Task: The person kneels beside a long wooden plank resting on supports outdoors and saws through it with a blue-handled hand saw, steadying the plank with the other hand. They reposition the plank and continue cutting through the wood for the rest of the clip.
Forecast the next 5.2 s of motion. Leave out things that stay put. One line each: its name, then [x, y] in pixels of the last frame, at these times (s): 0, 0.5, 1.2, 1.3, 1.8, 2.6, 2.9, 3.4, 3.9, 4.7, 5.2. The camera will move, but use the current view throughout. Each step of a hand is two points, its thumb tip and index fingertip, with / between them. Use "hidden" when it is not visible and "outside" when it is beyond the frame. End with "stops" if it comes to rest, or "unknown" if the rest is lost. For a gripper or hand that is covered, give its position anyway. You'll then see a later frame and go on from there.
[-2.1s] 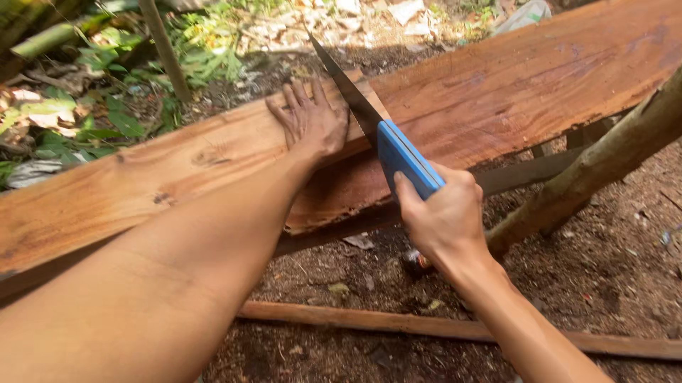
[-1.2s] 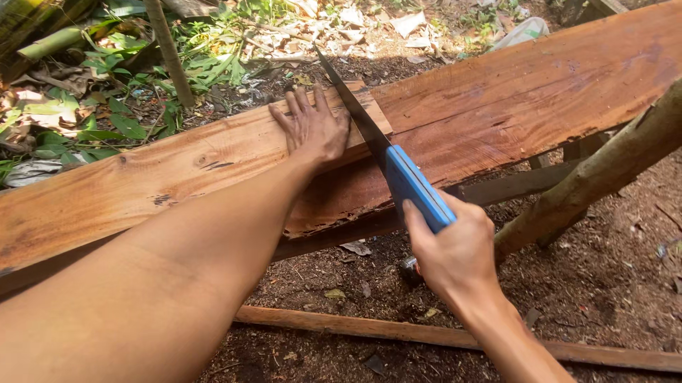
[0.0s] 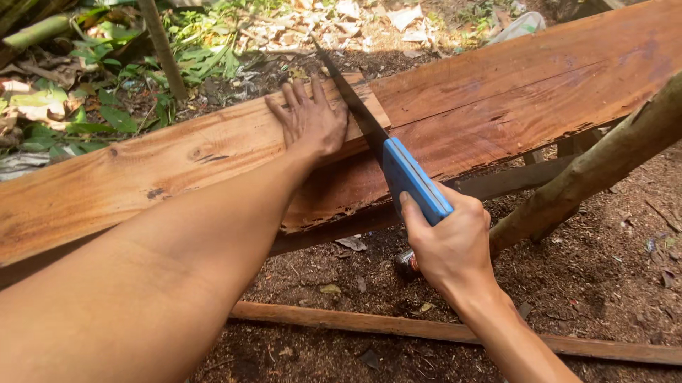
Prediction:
blue-handled hand saw: [387, 146] [379, 134] [389, 143] [381, 134] [394, 157] [377, 135] [381, 144] [372, 126] [375, 124] [391, 156] [396, 162]
right hand: [405, 195]/[404, 201] [399, 181]/[401, 184] [407, 194]/[406, 200] [399, 183]/[399, 192] [412, 206]/[410, 203] [397, 181]/[396, 180] [401, 198]/[401, 197] [389, 172]/[393, 180] [395, 177]/[395, 186] [410, 206]/[410, 200] [413, 211]/[413, 200]

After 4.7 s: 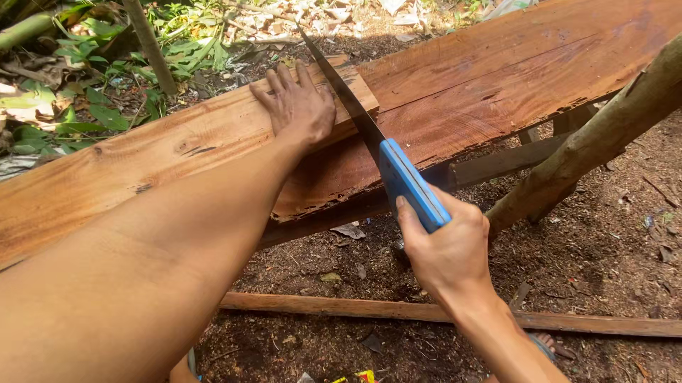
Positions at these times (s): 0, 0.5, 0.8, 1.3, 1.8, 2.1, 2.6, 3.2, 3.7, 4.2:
blue-handled hand saw: [384, 148] [388, 153] [367, 116] [386, 146] [383, 139] [366, 115] [384, 147] [389, 155] [383, 144] [368, 124]
right hand: [404, 199]/[404, 192] [407, 203]/[407, 192] [383, 163]/[388, 172] [405, 195]/[402, 193] [402, 186]/[403, 184] [387, 166]/[388, 172] [405, 199]/[404, 195] [407, 204]/[406, 191] [404, 194]/[404, 189] [388, 173]/[388, 180]

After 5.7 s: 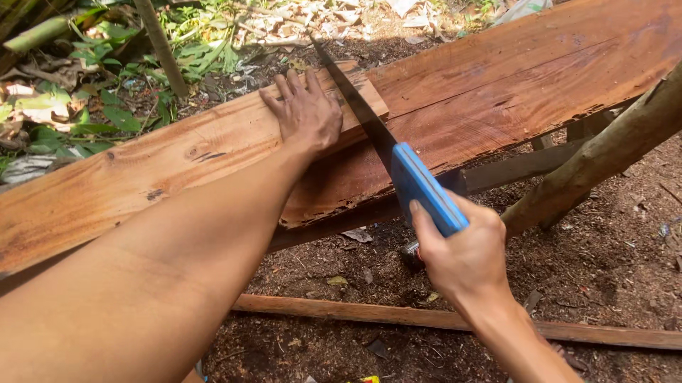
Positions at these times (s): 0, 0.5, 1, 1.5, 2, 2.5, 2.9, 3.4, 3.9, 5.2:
blue-handled hand saw: [395, 151] [397, 157] [366, 108] [367, 109] [404, 167] [385, 146] [383, 114] [399, 153] [401, 154] [406, 167]
light-colored wooden plank: [179, 166] [175, 169] [181, 170] [179, 166] [172, 159] [170, 152] [178, 156] [173, 153] [173, 151] [179, 160]
left hand: [330, 98]/[303, 68] [331, 95]/[303, 66] [348, 115]/[306, 70] [335, 150]/[313, 73] [331, 142]/[314, 67] [327, 148]/[310, 72] [334, 142]/[319, 67] [334, 140]/[315, 67] [335, 145]/[317, 67] [338, 150]/[320, 73]
right hand: [410, 198]/[411, 195] [419, 209]/[416, 200] [387, 149]/[391, 159] [384, 154]/[383, 166] [429, 225]/[426, 212] [409, 199]/[409, 206] [399, 162]/[401, 174] [417, 205]/[414, 202] [422, 207]/[421, 204] [429, 217]/[427, 211]

